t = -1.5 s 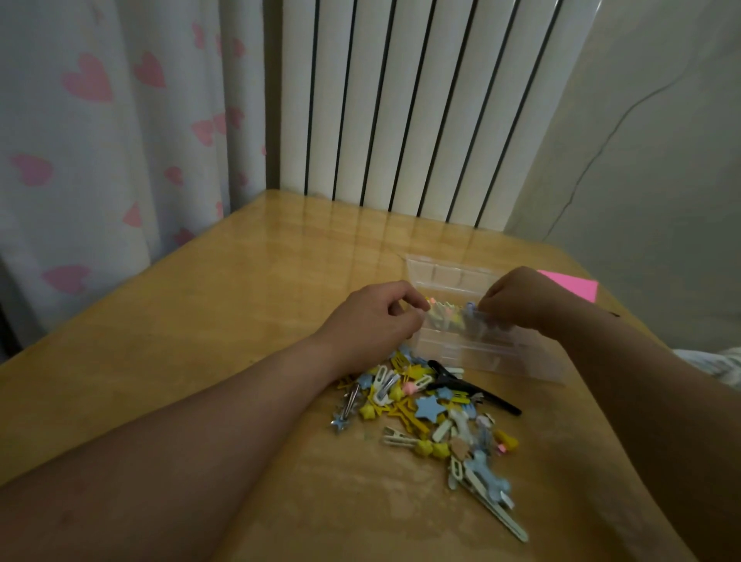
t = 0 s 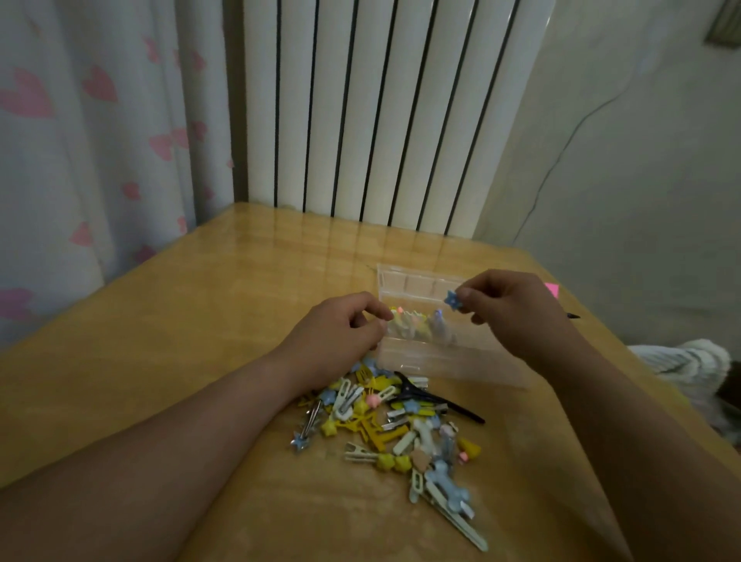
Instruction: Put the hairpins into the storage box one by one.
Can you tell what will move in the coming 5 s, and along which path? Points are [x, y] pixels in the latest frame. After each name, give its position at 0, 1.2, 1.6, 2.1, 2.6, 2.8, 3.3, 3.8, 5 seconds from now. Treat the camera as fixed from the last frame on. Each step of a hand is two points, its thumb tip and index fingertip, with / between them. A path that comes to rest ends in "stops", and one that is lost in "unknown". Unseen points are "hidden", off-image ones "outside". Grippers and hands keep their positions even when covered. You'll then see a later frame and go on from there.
blue star hair clip: [453, 300] hidden [441, 329] stops
white hair clip with yellow ornament: [350, 400] [350, 400] [349, 400] [453, 289] [426, 316] hidden hidden hidden hidden
silver alligator hair clip: hidden hidden hidden [359, 401] [359, 401] [359, 401] hidden hidden [415, 314]
left hand: [383, 319]/[393, 318] [381, 320]/[391, 319] [381, 321]/[392, 319] [380, 318]/[390, 319] [381, 317]/[391, 319] [379, 316]/[390, 318] [368, 310]/[373, 296] [372, 313]/[376, 302] [393, 321]/[393, 322]
right hand: [461, 288]/[457, 295] [375, 400]/[370, 387] [367, 392]/[358, 388] [454, 281]/[455, 290] [427, 310]/[443, 315] [427, 297]/[442, 310] [355, 389]/[349, 380] [361, 400]/[357, 392] [413, 306]/[428, 312]

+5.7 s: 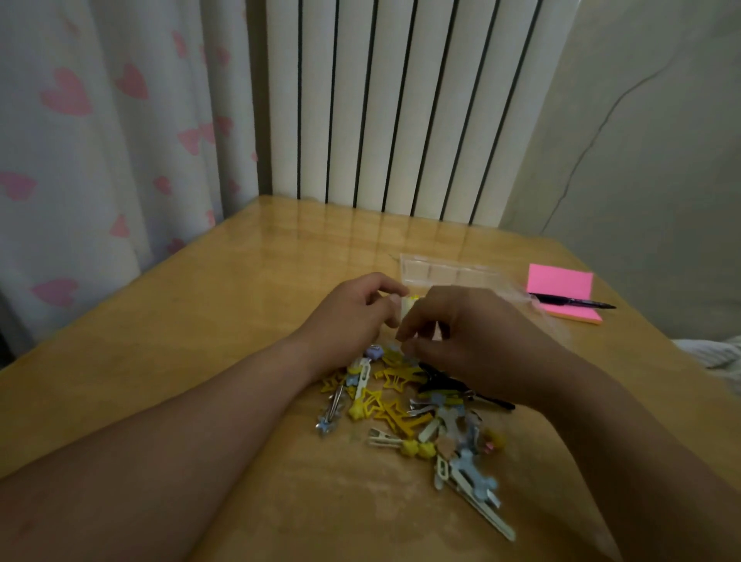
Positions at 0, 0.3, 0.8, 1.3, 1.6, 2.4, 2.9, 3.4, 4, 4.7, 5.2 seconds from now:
small yellow snap clip: [401, 373] [395, 366] [454, 281] [487, 308] hidden hidden hidden hidden hidden hidden hidden
yellow star outline clip: [394, 380] [394, 380] [394, 380] [394, 380] [394, 380] [390, 373] [509, 280] [490, 307] hidden hidden hidden
yellow oval hair clip: [412, 373] [412, 373] [412, 373] [412, 373] [412, 373] [412, 373] [412, 373] [412, 373] [412, 373] [408, 374] [446, 285]
left hand: [394, 297]/[407, 295] [382, 290]/[392, 286] [393, 286]/[404, 273] [411, 307]/[424, 301] [411, 307]/[422, 304] [394, 300]/[400, 290] [412, 308]/[421, 307] [411, 310]/[418, 308] [391, 289]/[413, 304] [386, 290]/[405, 300] [406, 300]/[419, 301]
right hand: [405, 345]/[398, 341] [390, 356]/[375, 345] [469, 273]/[461, 275] [501, 298]/[496, 304] [502, 288]/[499, 297] [390, 374]/[378, 355] [510, 276]/[516, 279] [497, 305]/[490, 306] [435, 310]/[427, 305] [418, 372]/[428, 367] [444, 289]/[452, 298]

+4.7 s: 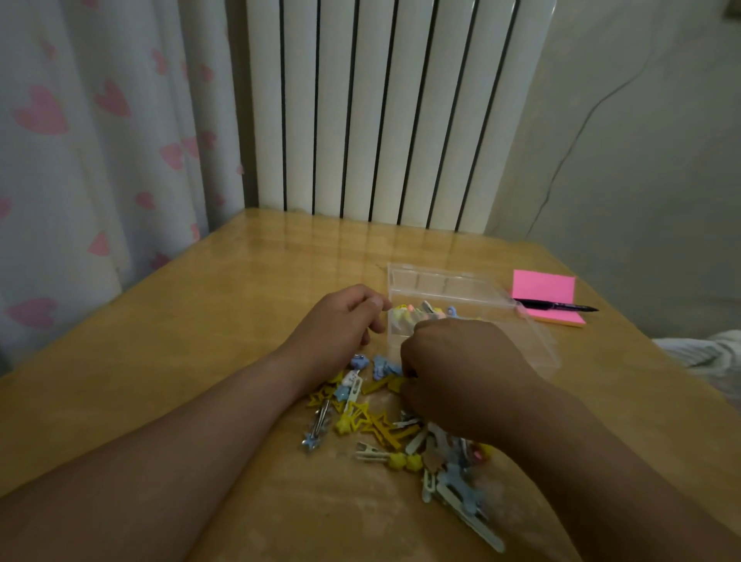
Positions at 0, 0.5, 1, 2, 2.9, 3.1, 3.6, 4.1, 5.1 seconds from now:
yellow oval hair clip: [396, 385] [430, 294] [477, 306] hidden [472, 326] [472, 326] [472, 326] hidden hidden
mustard yellow hair clip: [375, 386] [375, 386] [375, 386] [375, 386] [496, 280] [506, 290] hidden hidden hidden
silver clip with blue ornament: [416, 413] [416, 413] [416, 413] [416, 413] [416, 413] [416, 413] [416, 413] [416, 413] [414, 380]
left hand: [372, 301]/[391, 309] [391, 310]/[404, 310] [394, 317]/[405, 319] [387, 314]/[404, 316] [392, 318]/[403, 316] [391, 316]/[402, 316] [392, 316]/[402, 316] [390, 314]/[403, 316] [398, 321]/[402, 317]
right hand: [405, 382]/[415, 376] [428, 299]/[436, 307] [479, 310]/[480, 310] [397, 354]/[391, 350] [495, 275]/[494, 282] [508, 285]/[506, 296] [496, 329]/[503, 325] [423, 346]/[418, 346] [419, 391]/[425, 385]

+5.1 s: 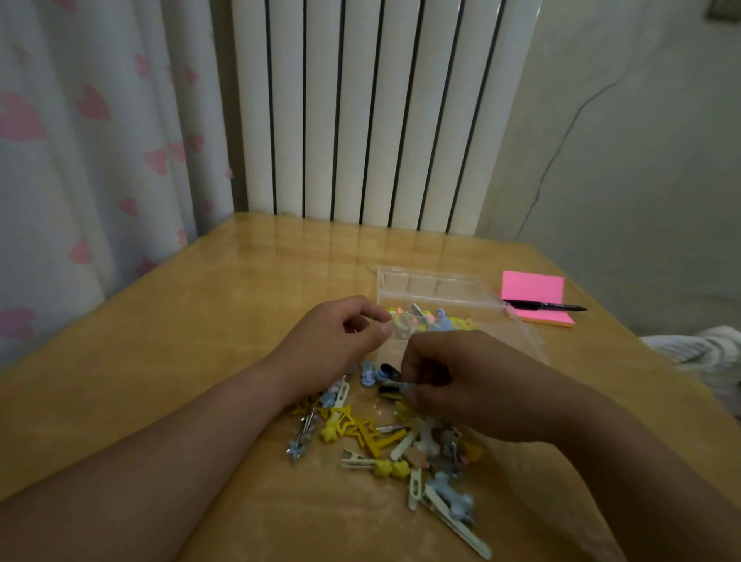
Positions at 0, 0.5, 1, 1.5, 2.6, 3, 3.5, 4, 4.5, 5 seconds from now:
silver clip with blue ornament: [399, 386] [435, 334] [525, 265] [488, 329] hidden hidden hidden hidden hidden hidden
yellow bar hair clip: [424, 416] [424, 416] [424, 416] [424, 416] [409, 409] [509, 292] [467, 304] [461, 326] hidden hidden
right hand: [407, 395]/[412, 390] [439, 336]/[443, 352] [522, 272]/[518, 281] [487, 326]/[501, 319] [416, 396]/[412, 401] [512, 290]/[508, 292] [469, 305]/[470, 302] [462, 311]/[463, 312] [438, 329]/[439, 333] [399, 384]/[412, 387]

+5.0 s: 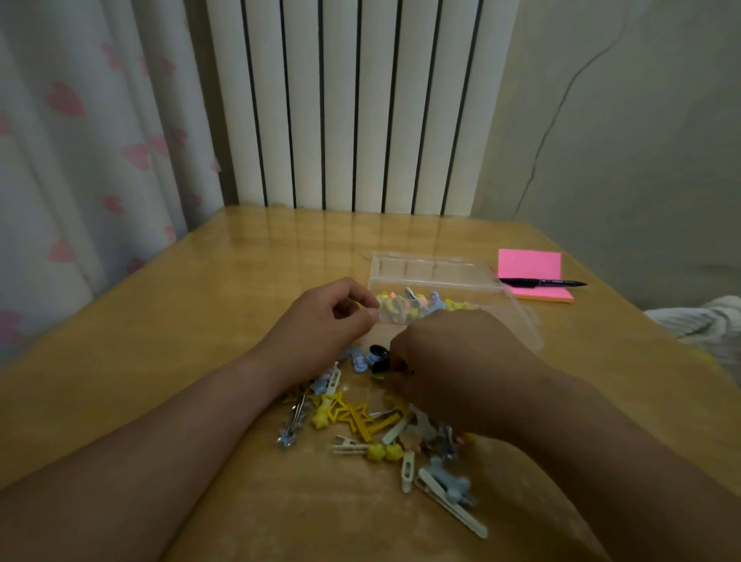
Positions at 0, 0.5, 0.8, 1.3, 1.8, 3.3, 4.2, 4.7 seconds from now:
yellow snap hair clip: [386, 374] [386, 354] [477, 265] [478, 298] [468, 311] stops
light blue snap hair clip: [422, 389] [422, 389] [422, 389] [422, 389] [422, 389] [463, 265] [481, 314] [481, 314]
left hand: [372, 311]/[375, 311] [371, 313]/[371, 318] [372, 311]/[365, 324] [369, 309]/[366, 321] [365, 313]/[368, 321] [380, 330]/[367, 326] [380, 329]/[369, 326] [374, 320]/[371, 326]
right hand: [391, 367]/[405, 371] [396, 343]/[406, 355] [483, 265]/[481, 276] [474, 302]/[489, 301] [460, 275]/[467, 282] [469, 277]/[478, 280] [475, 278]/[475, 282] [386, 399]/[369, 385]

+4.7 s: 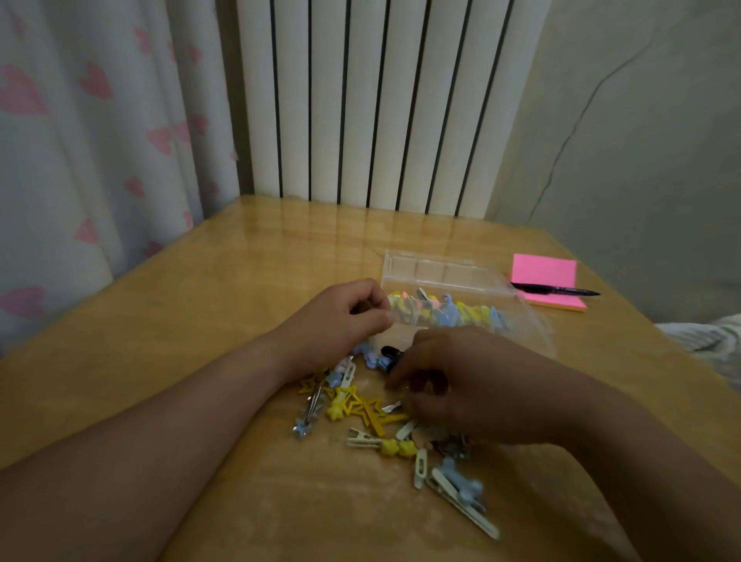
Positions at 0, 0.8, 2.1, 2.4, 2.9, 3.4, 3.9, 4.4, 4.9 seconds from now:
silver clip with yellow star: [396, 404] [396, 404] [396, 404] [396, 404] [401, 402] [398, 403] [408, 365] [419, 326] hidden
right hand: [400, 395]/[383, 381] [477, 284]/[469, 276] [410, 387]/[394, 377] [414, 390]/[408, 393] [413, 394]/[401, 378] [419, 393]/[406, 387] [392, 378]/[389, 379] [419, 322]/[397, 310] [520, 291]/[510, 288]

